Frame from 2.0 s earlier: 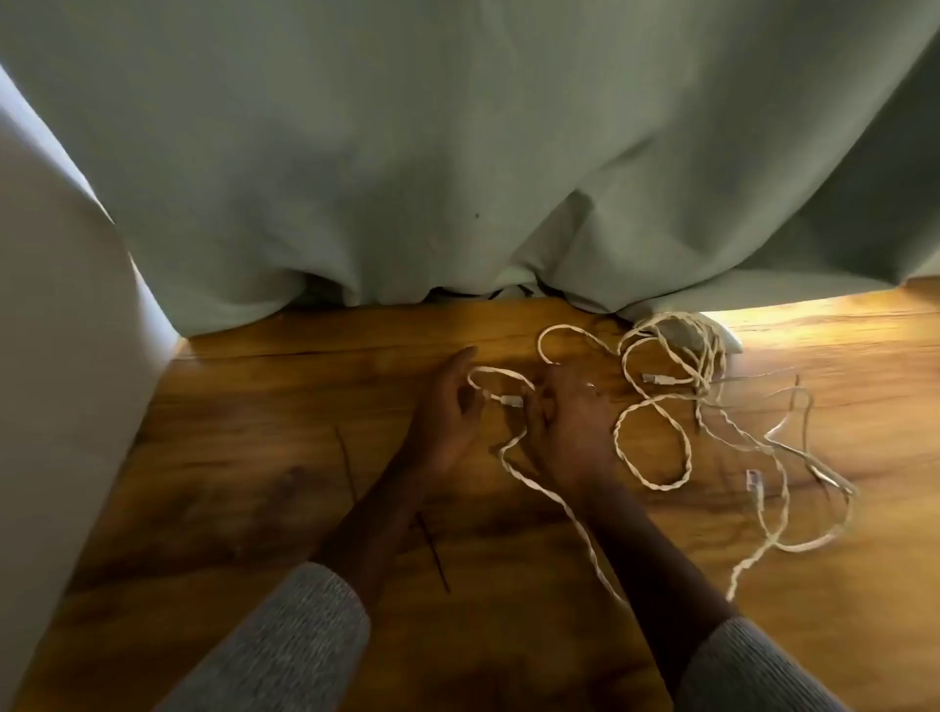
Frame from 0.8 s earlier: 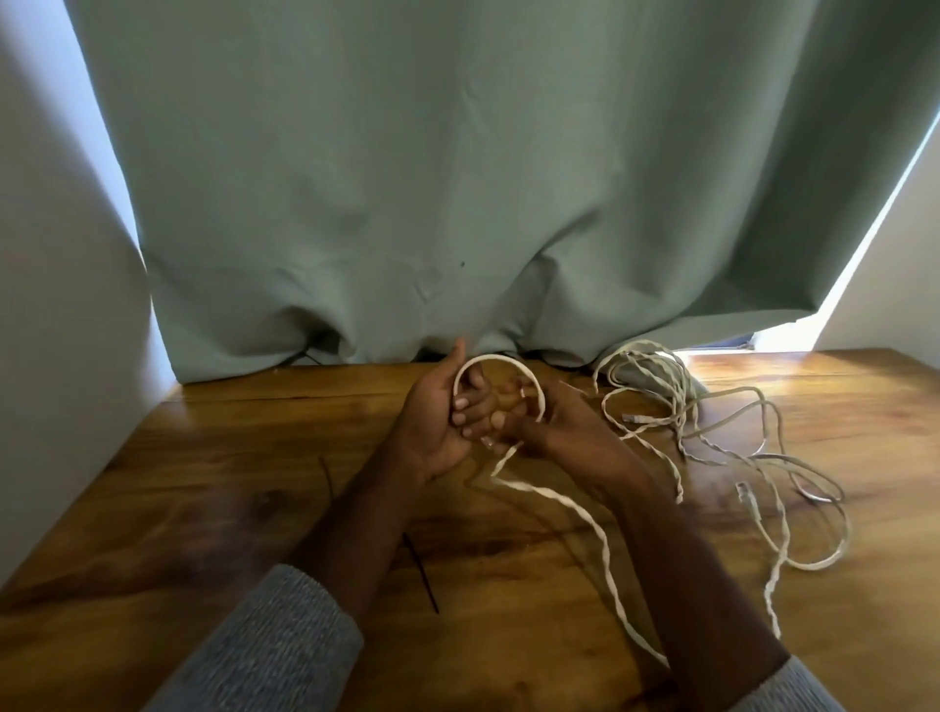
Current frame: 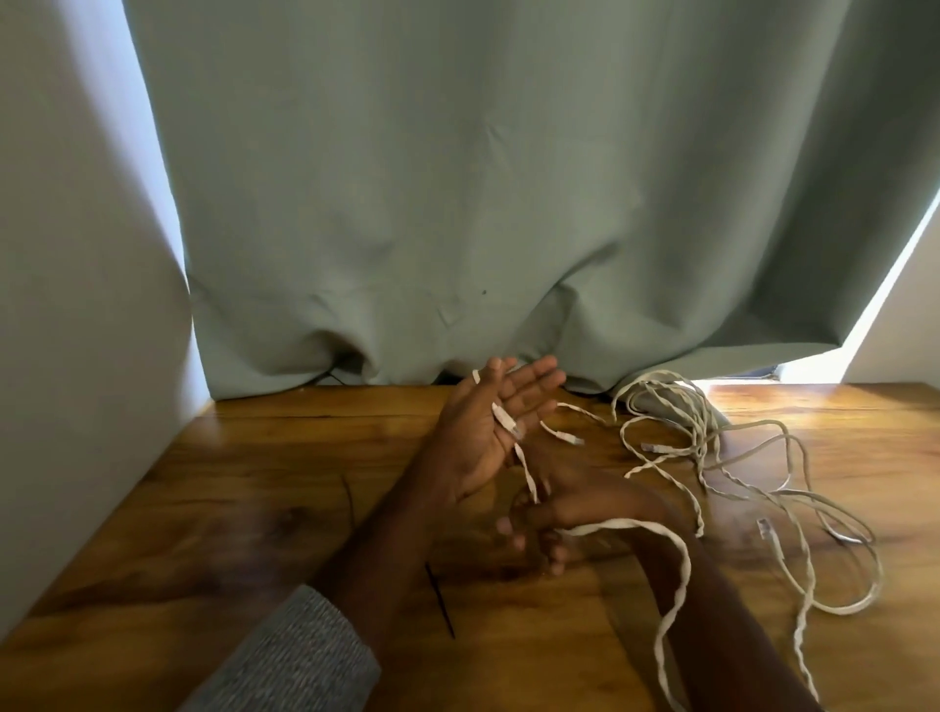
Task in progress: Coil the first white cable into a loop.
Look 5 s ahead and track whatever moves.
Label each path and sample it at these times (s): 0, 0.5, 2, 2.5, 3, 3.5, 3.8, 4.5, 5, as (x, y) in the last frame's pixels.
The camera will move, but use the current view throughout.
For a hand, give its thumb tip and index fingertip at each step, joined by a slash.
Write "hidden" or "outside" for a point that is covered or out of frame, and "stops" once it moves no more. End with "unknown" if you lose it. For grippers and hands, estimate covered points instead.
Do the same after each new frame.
white twisted network cable: (532, 492) (534, 514) (525, 443) (504, 459) (538, 465) (533, 452) (522, 434) (508, 442) (516, 468)
left hand: (501, 357)/(525, 360) (551, 430)/(551, 455) (512, 399)/(556, 401) (499, 386)/(512, 373) (557, 437)/(550, 475) (536, 428)/(545, 460) (511, 391)/(567, 410) (518, 387)/(532, 396) (531, 415)/(544, 479)
right hand: (498, 534)/(484, 493) (551, 525)/(543, 541) (535, 429)/(512, 432) (519, 505)/(503, 500) (563, 484)/(558, 498) (550, 419)/(548, 444) (538, 452)/(524, 444) (512, 499)/(521, 496) (525, 470)/(533, 455)

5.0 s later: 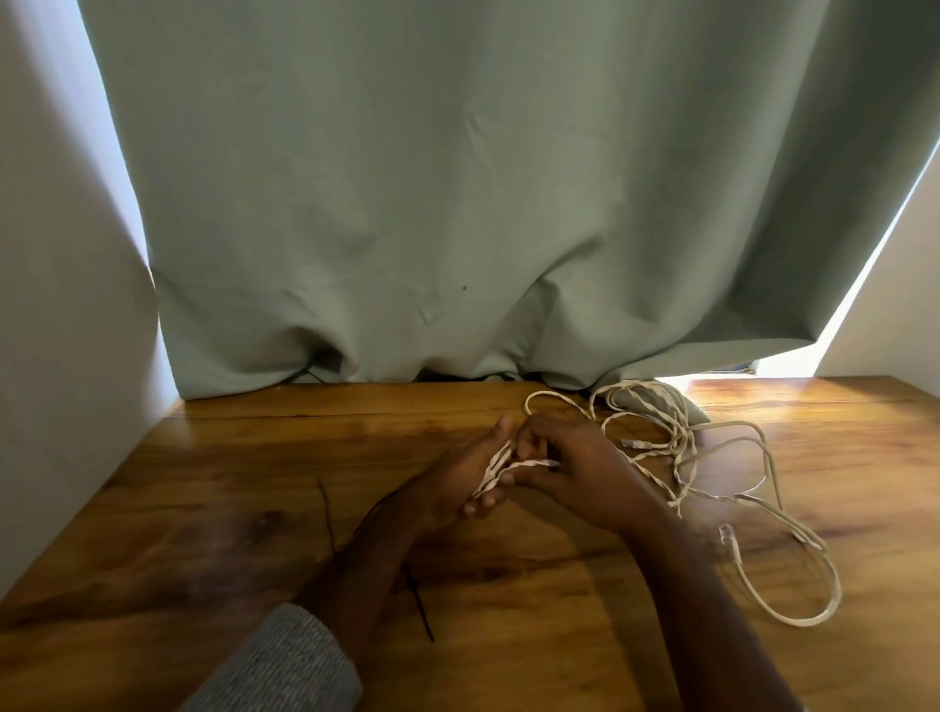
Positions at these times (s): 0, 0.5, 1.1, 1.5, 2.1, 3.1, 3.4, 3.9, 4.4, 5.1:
white twisted network cable: (496, 467) (515, 487) (515, 482) (503, 438) (467, 421) (545, 370) (545, 284) (589, 315) (592, 300) (582, 240)
tangle of white network cables: (693, 458) (693, 458) (693, 458) (693, 458) (693, 458) (676, 491) (733, 462) (724, 448) (695, 445) (675, 422)
left hand: (511, 413)/(524, 477) (520, 422)/(516, 465) (512, 437)/(506, 471) (483, 399)/(514, 418) (458, 383)/(480, 375) (566, 379)/(548, 389) (568, 289)/(549, 310) (645, 341)/(623, 334) (631, 328)/(611, 310) (585, 248)/(587, 247)
right hand: (505, 469)/(514, 453) (506, 447)/(509, 445) (536, 447)/(519, 436) (529, 431)/(509, 399) (492, 492)/(505, 494) (644, 425)/(642, 423) (735, 334)/(732, 333) (648, 319)/(666, 306) (630, 364)/(642, 308) (642, 311)/(646, 316)

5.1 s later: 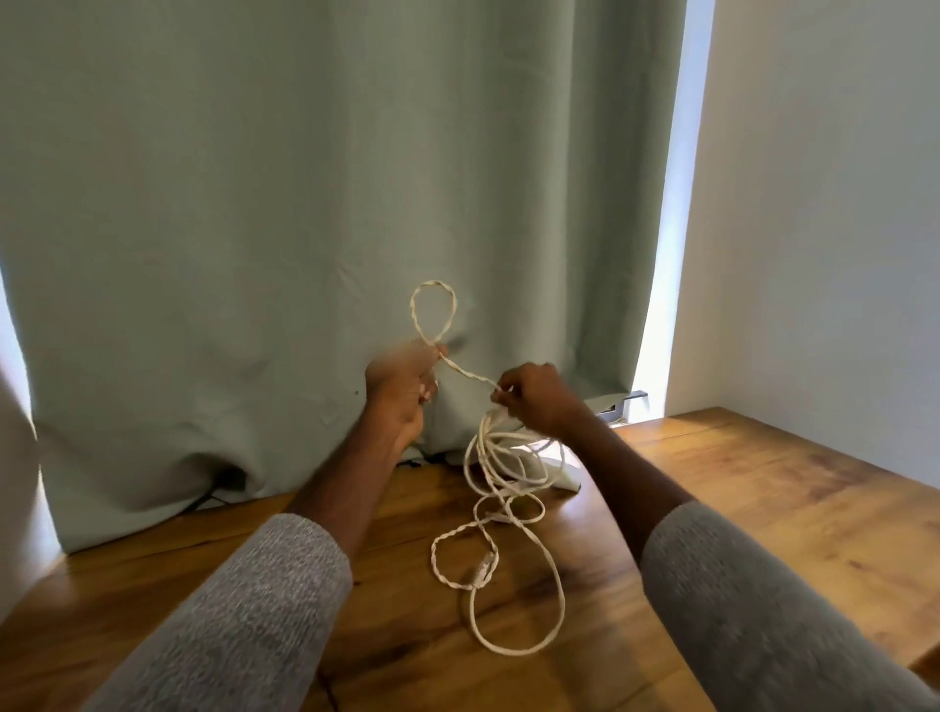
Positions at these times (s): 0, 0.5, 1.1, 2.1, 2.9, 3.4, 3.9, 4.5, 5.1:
white twisted network cable: (438, 348) (402, 371) (413, 396) (421, 358) (342, 493) (352, 498) (348, 493) (394, 519) (374, 500)
tangle of white network cables: (511, 477) (523, 485) (505, 496) (501, 507) (520, 518) (556, 516) stops
left hand: (438, 355)/(441, 353) (411, 379)/(414, 396) (442, 408)/(437, 420) (438, 356)/(444, 369) (359, 485)/(353, 498) (378, 502)/(368, 511) (356, 493)/(367, 504) (368, 480)/(374, 509) (351, 467)/(353, 494)
right hand: (493, 394)/(499, 397) (514, 330)/(522, 334) (506, 338)/(515, 349) (477, 419)/(495, 398) (457, 490)/(446, 461) (373, 482)/(369, 484) (380, 487)/(389, 485) (395, 503)/(390, 479) (391, 482)/(378, 462)

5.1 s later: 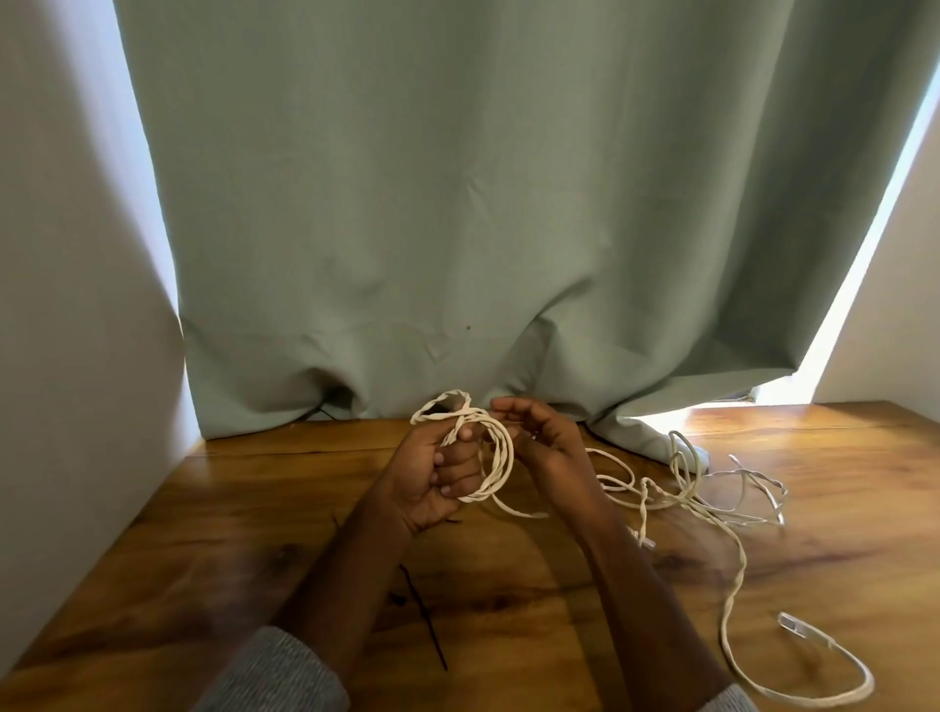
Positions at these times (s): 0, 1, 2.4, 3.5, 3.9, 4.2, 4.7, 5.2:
white twisted network cable: (488, 445) (517, 438) (511, 464) (461, 417) (476, 404) (494, 438) (510, 485) (494, 473)
left hand: (467, 405)/(471, 435) (500, 388)/(497, 426) (480, 423)/(521, 440) (456, 380)/(471, 375) (487, 403)/(500, 396) (503, 438)/(505, 456) (524, 471)/(520, 499) (511, 489)/(515, 491)
right hand: (505, 429)/(494, 405) (522, 460)/(508, 451) (513, 457)/(491, 462) (482, 491)/(474, 486) (492, 522)/(501, 532) (507, 464)/(515, 490) (513, 446)/(520, 458) (508, 439)/(510, 448)

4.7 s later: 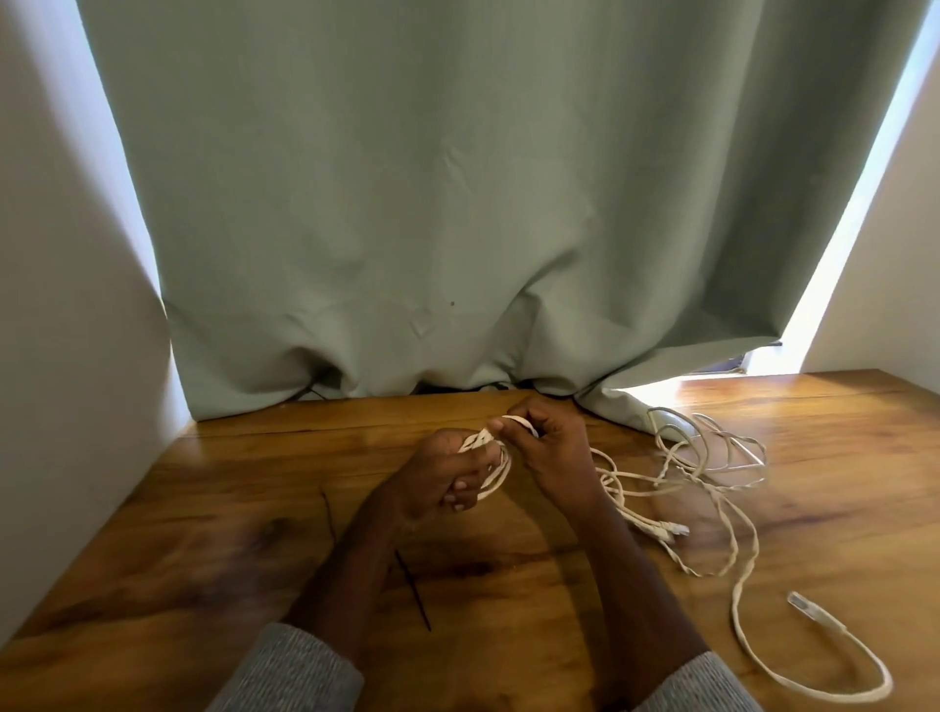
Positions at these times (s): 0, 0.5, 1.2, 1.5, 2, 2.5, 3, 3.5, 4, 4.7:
white twisted network cable: (491, 455) (476, 445) (439, 422) (408, 403) (431, 403) (486, 447) (442, 425) (430, 440) (358, 430) (326, 471)
left hand: (503, 441)/(500, 468) (494, 459)/(498, 462) (410, 392)/(452, 399) (383, 382)/(420, 366) (443, 404)/(453, 390) (503, 449)/(500, 461) (426, 389)/(437, 454) (417, 404)/(425, 455) (356, 392)/(371, 438) (304, 442)/(295, 462)
right hand: (493, 418)/(502, 429) (489, 411)/(490, 420) (478, 431)/(474, 437) (465, 463)/(470, 468) (459, 459)/(441, 450) (501, 416)/(492, 414) (455, 408)/(446, 414) (459, 396)/(445, 421) (390, 391)/(369, 430) (413, 427)/(397, 445)

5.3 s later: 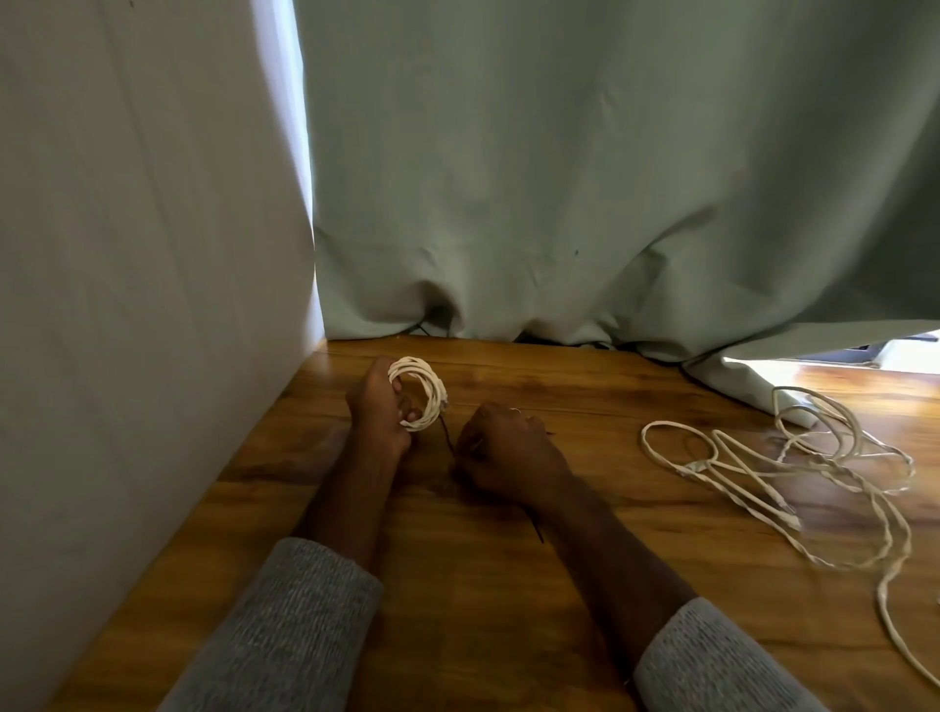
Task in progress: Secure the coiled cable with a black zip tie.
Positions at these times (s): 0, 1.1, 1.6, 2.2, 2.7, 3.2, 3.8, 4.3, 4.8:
white twisted network cable: (420, 392) (437, 389) (438, 373) (485, 372) (489, 382) (502, 406) (520, 408) stops
black zip tie: (449, 439) (504, 367) (463, 400) (454, 340) (473, 337) (511, 338) (531, 373) (533, 380) (536, 384)
left hand: (398, 368)/(390, 385) (415, 361)/(412, 378) (408, 344)/(424, 360) (474, 351)/(481, 371) (484, 349)/(493, 370) (505, 356)/(519, 376) (530, 361)/(534, 370) (522, 370)/(529, 373) (528, 373)/(535, 379)
right hand: (451, 464)/(456, 453) (509, 391)/(504, 399) (478, 423)/(483, 424) (486, 408)/(491, 392) (502, 385)/(493, 375) (512, 367)/(508, 359) (536, 359)/(532, 354) (533, 361)/(523, 356) (535, 376)/(530, 363)

